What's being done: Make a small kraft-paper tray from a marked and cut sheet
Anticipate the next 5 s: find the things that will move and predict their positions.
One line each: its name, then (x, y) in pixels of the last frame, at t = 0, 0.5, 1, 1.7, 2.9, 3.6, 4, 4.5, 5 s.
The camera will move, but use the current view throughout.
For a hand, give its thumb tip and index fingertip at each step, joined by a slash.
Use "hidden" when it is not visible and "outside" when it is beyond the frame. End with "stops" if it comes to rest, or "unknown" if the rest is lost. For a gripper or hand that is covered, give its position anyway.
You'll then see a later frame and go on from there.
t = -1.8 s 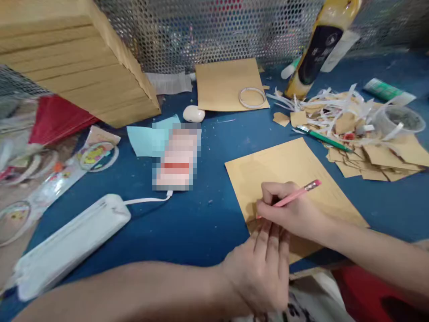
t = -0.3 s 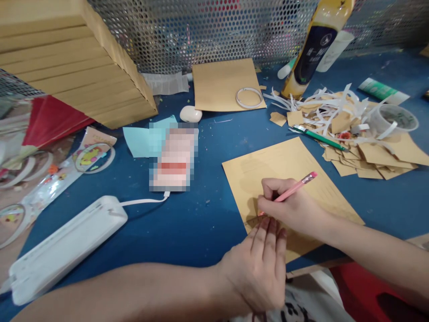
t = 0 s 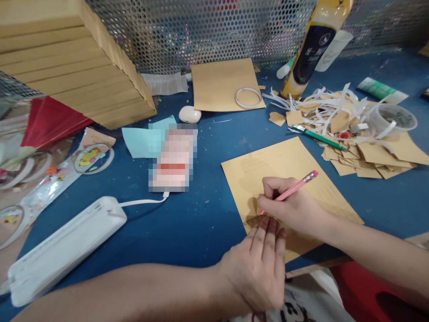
pink pencil: (290, 191) (290, 188) (302, 183) (320, 214) (297, 234) (297, 233) (301, 232) (302, 229) (304, 229)
clear plastic triangle ruler: (264, 223) (264, 222) (269, 227) (281, 256) (278, 261) stops
left hand: (279, 263)/(285, 233) (277, 261)/(284, 233) (282, 276)/(288, 244) (306, 318)/(306, 276) (303, 310)/(305, 277) (304, 313)/(305, 278) (303, 313)/(304, 278) (306, 315)/(306, 277) (303, 311)/(304, 273)
right hand: (260, 201)/(277, 204) (264, 200)/(281, 201) (268, 189)/(288, 194) (271, 216)/(298, 227) (263, 239)/(286, 244) (264, 239)/(286, 243) (266, 238)/(289, 244) (268, 236)/(290, 241) (270, 235)/(292, 241)

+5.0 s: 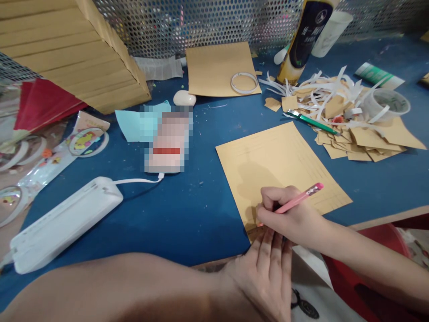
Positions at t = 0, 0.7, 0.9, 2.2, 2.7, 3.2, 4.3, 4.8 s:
pink pencil: (292, 204) (292, 200) (292, 201) (354, 194) (308, 208) (323, 194) (251, 145) (251, 146)
clear plastic triangle ruler: (267, 233) (268, 232) (268, 232) hidden (236, 184) (224, 172) stops
right hand: (261, 211)/(280, 214) (262, 208)/(282, 211) (262, 209)/(282, 212) (300, 183)/(298, 199) (285, 219)/(276, 179) (291, 195)/(276, 176) (235, 145)/(240, 150) (235, 147)/(241, 151)

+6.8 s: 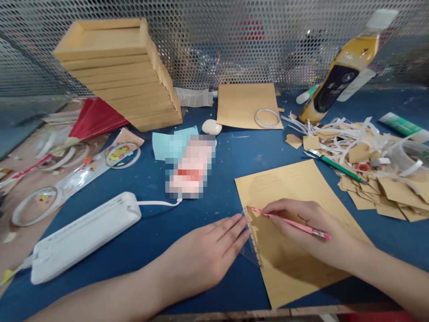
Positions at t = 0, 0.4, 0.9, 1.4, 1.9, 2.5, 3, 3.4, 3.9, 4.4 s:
pink pencil: (289, 223) (289, 223) (289, 222) (291, 224) (325, 268) (310, 255) (308, 257) (308, 258) (312, 265) outside
clear plastic triangle ruler: (249, 240) (249, 240) (249, 240) (250, 241) (249, 240) (256, 267) stops
left hand: (234, 252)/(250, 235) (234, 250)/(250, 235) (233, 251)/(249, 235) (234, 251)/(250, 235) (234, 251)/(249, 235) (238, 288)/(256, 262) (241, 293)/(257, 264) stops
right hand: (275, 219)/(262, 217) (273, 219)/(262, 216) (274, 219)/(263, 216) (276, 222)/(263, 219) (305, 271)/(287, 271) (293, 256)/(279, 249) (294, 258)/(278, 249) (294, 258)/(277, 249) (297, 265)/(281, 261) outside

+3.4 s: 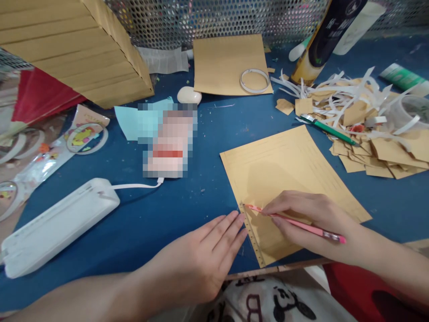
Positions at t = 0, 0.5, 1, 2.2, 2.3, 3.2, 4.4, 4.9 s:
pink pencil: (295, 223) (298, 229) (350, 292) (261, 164) (260, 164) (259, 166) hidden hidden
clear plastic triangle ruler: (246, 239) (246, 238) (246, 239) (231, 177) (231, 177) (232, 178) (239, 207) (241, 216)
left hand: (229, 262)/(246, 233) (231, 261)/(246, 233) (231, 259)/(245, 234) (214, 187)/(231, 176) (214, 186)/(231, 176) (213, 187)/(231, 176) (219, 215)/(238, 202) (224, 229)/(242, 214)
right hand: (280, 225)/(264, 218) (284, 230)/(268, 229) (320, 286)/(307, 295) (256, 167)/(241, 157) stops

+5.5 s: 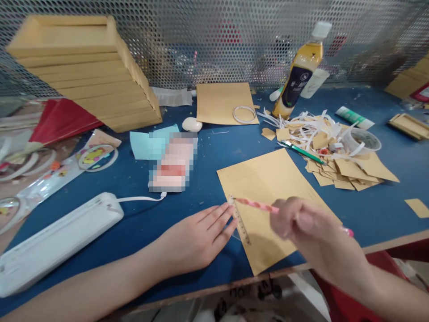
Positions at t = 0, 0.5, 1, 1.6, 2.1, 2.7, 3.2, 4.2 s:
pink pencil: (290, 214) (271, 196) (268, 198) (267, 201) (274, 208) (290, 212) (280, 219) (281, 220)
clear plastic triangle ruler: (236, 224) (235, 220) (236, 220) (236, 219) (236, 220) (236, 222) (244, 243) (245, 245)
left hand: (222, 236)/(236, 222) (222, 234)/(236, 221) (222, 235)/(236, 221) (222, 234)/(236, 219) (224, 236)/(236, 220) (222, 239)/(236, 223) (229, 264)/(245, 242) (229, 269)/(246, 243)
right hand: (292, 216)/(285, 234) (260, 195)/(266, 198) (257, 199)/(262, 202) (258, 203)/(261, 204) (264, 211)/(267, 212) (280, 215)/(280, 213) (272, 221)/(269, 221) (272, 223)/(269, 223)

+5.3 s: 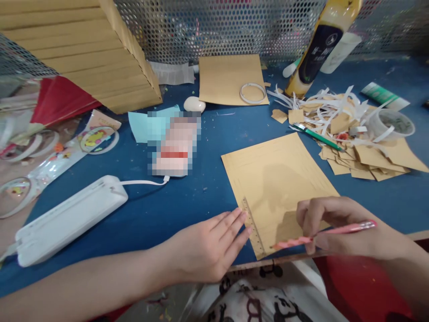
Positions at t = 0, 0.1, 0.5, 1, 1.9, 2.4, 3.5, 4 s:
pink pencil: (322, 236) (320, 214) (280, 166) (263, 163) (262, 163) (267, 173) (279, 189) (281, 192)
clear plastic triangle ruler: (248, 231) (247, 226) (235, 183) (234, 177) (234, 176) (234, 179) (243, 203) (245, 206)
left hand: (234, 249)/(249, 229) (233, 242)/(247, 224) (222, 194)/(238, 185) (220, 186)/(235, 177) (220, 186)/(236, 178) (221, 187)/(236, 177) (231, 219)/(245, 206) (234, 223)/(247, 209)
right hand: (312, 242)/(314, 240) (308, 217)/(306, 215) (272, 166)/(264, 165) (258, 164)/(247, 158) (258, 165)/(245, 159) (263, 175)/(248, 170) (276, 192)/(257, 185) (277, 195)/(258, 188)

